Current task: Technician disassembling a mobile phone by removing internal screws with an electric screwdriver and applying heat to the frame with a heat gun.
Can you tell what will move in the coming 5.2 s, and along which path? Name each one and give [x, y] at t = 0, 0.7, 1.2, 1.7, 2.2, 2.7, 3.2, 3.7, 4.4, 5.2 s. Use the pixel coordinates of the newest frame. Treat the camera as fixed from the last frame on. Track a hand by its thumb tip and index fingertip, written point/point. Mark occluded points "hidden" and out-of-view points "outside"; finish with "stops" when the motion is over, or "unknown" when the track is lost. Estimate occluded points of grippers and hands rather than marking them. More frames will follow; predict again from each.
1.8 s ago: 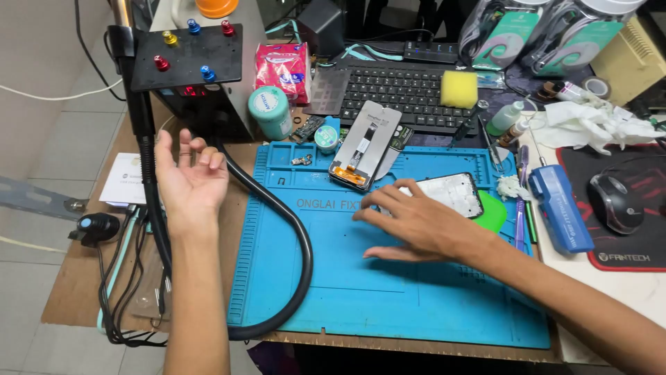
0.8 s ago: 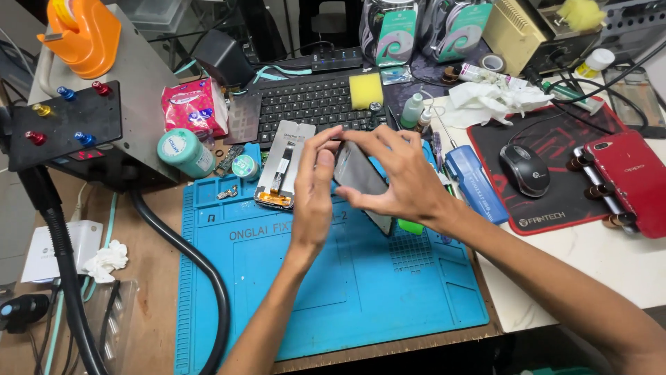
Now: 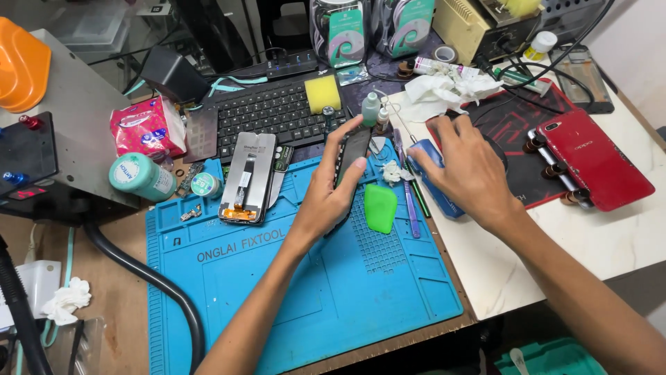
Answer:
silver phone frame with black edges: [349, 175] [298, 164] [288, 137] [289, 121] [297, 136] stops
blue electric screwdriver: [436, 178] [450, 159] [413, 164] [418, 176] [412, 181] [408, 182] stops
left hand: [360, 155]/[360, 113] [269, 145]/[278, 102] [254, 96]/[300, 92] [271, 74]/[297, 76] [294, 82]/[314, 96] [302, 85]/[317, 99] [301, 86]/[314, 101] stops
right hand: [416, 151]/[432, 127] [437, 134]/[439, 131] [394, 168]/[390, 147] [396, 186]/[395, 152] [387, 191]/[385, 160] [384, 190]/[381, 160] stops

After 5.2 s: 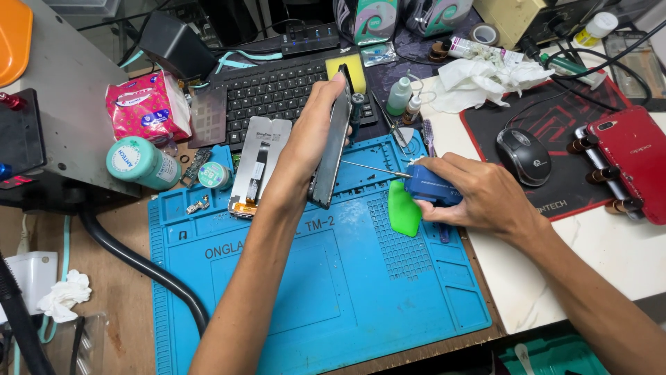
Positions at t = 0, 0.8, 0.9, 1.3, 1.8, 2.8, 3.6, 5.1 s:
left hand: [339, 77]/[349, 98] [329, 73]/[343, 97] [330, 73]/[342, 98] [324, 71]/[344, 93] stops

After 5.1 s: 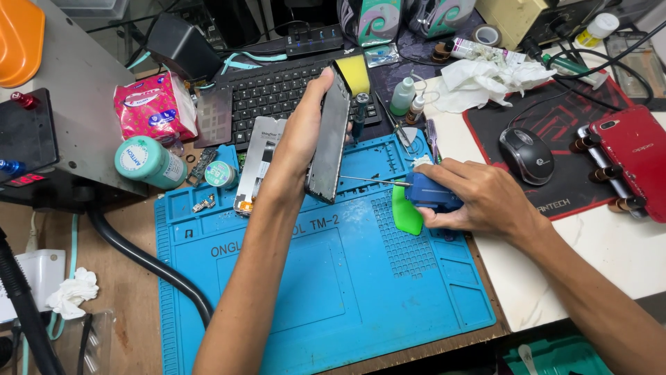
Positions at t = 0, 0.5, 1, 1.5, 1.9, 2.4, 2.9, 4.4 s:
silver phone frame with black edges: [330, 133] [329, 133] [328, 132] [334, 133] [337, 135] [336, 135] [335, 134] [342, 198]
blue electric screwdriver: [440, 193] [440, 194] [440, 193] [443, 188] [444, 187] [443, 189] [446, 186] [455, 191]
left hand: [326, 71]/[348, 96] [325, 71]/[348, 96] [325, 70]/[349, 90] [332, 73]/[349, 93] [341, 74]/[354, 93] [341, 74]/[357, 90] [338, 71]/[351, 88] [340, 174]/[343, 162]
right hand: [421, 209]/[420, 170] [421, 210]/[420, 172] [422, 210]/[420, 172] [423, 202]/[423, 164] [422, 202]/[424, 164] [422, 203]/[423, 164] [424, 202]/[423, 165] [432, 205]/[435, 167]

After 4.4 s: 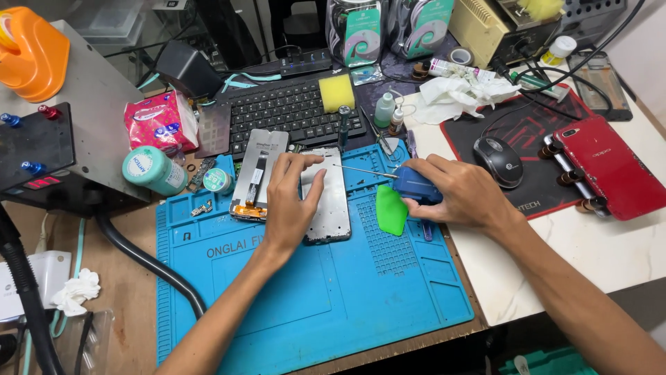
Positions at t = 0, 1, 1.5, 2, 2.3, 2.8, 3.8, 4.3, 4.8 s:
blue electric screwdriver: [426, 187] [422, 190] [417, 191] [414, 192] [413, 192] [417, 190] [443, 186] [474, 163] [453, 171]
left hand: [321, 172]/[323, 161] [325, 178]/[329, 175] [318, 178]/[324, 175] [316, 178]/[321, 176] [316, 179]/[321, 176] [320, 179]/[324, 177] [352, 192]/[351, 190] [323, 168]/[313, 169] [344, 167]/[348, 167]
right hand: [405, 201]/[408, 167] [402, 205]/[403, 170] [397, 207]/[397, 172] [393, 208]/[394, 172] [394, 207]/[394, 172] [398, 205]/[398, 172] [419, 205]/[425, 173] [444, 182]/[467, 150] [423, 186]/[441, 156]

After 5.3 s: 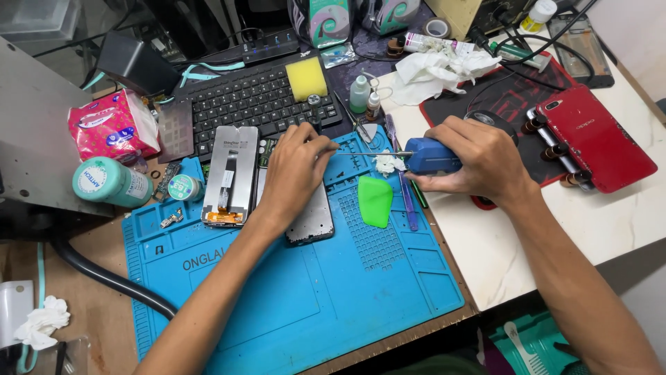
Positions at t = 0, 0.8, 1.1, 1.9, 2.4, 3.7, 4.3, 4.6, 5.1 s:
silver phone frame with black edges: [306, 195] [306, 195] [306, 195] [300, 195] [279, 182] [275, 169] stops
blue electric screwdriver: [440, 155] [436, 188] [445, 187] [425, 191] [413, 179] [404, 189] stops
left hand: [327, 152]/[335, 150] [388, 192]/[380, 174] [381, 180]/[379, 176] [312, 202]/[271, 159] [285, 178]/[281, 154] [276, 165]/[262, 131] [280, 165]/[253, 134] [279, 165]/[253, 134] [274, 163]/[255, 130]
right hand: [409, 177]/[426, 141] [438, 129]/[411, 162] [450, 130]/[420, 160] [390, 196]/[397, 157] [389, 196]/[379, 156] [389, 208]/[376, 175] [388, 210]/[376, 179] stops

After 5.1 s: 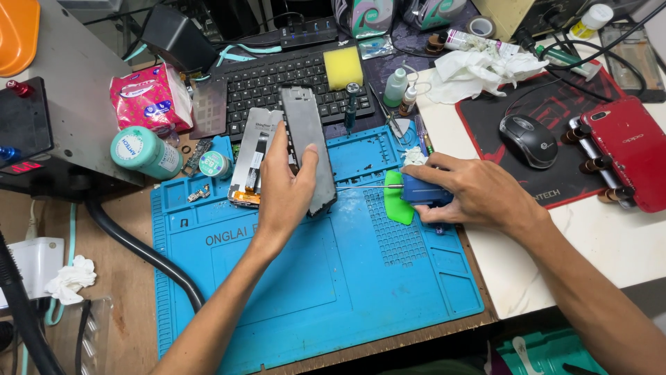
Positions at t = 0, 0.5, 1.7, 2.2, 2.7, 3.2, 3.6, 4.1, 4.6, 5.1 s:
silver phone frame with black edges: [308, 151] [300, 149] [299, 150] [302, 150] [304, 151] [328, 182] [327, 191] stops
blue electric screwdriver: [435, 189] [440, 182] [439, 187] [438, 188] [439, 186] [444, 179] [443, 180] [444, 178] [444, 176] [438, 176]
left hand: [312, 145]/[295, 111] [305, 139]/[302, 111] [303, 139]/[306, 117] [304, 139]/[309, 122] [309, 138]/[309, 123] [333, 178]/[316, 169] [327, 190]/[300, 198] [350, 172]/[353, 168] [343, 167]/[347, 165] [332, 167]/[338, 164]
right hand: [418, 208]/[408, 176] [424, 198]/[415, 164] [423, 206]/[411, 172] [420, 207]/[411, 172] [422, 204]/[412, 170] [425, 196]/[418, 160] [424, 199]/[417, 162] [423, 196]/[418, 159] [424, 194]/[419, 156] [417, 196]/[413, 157]

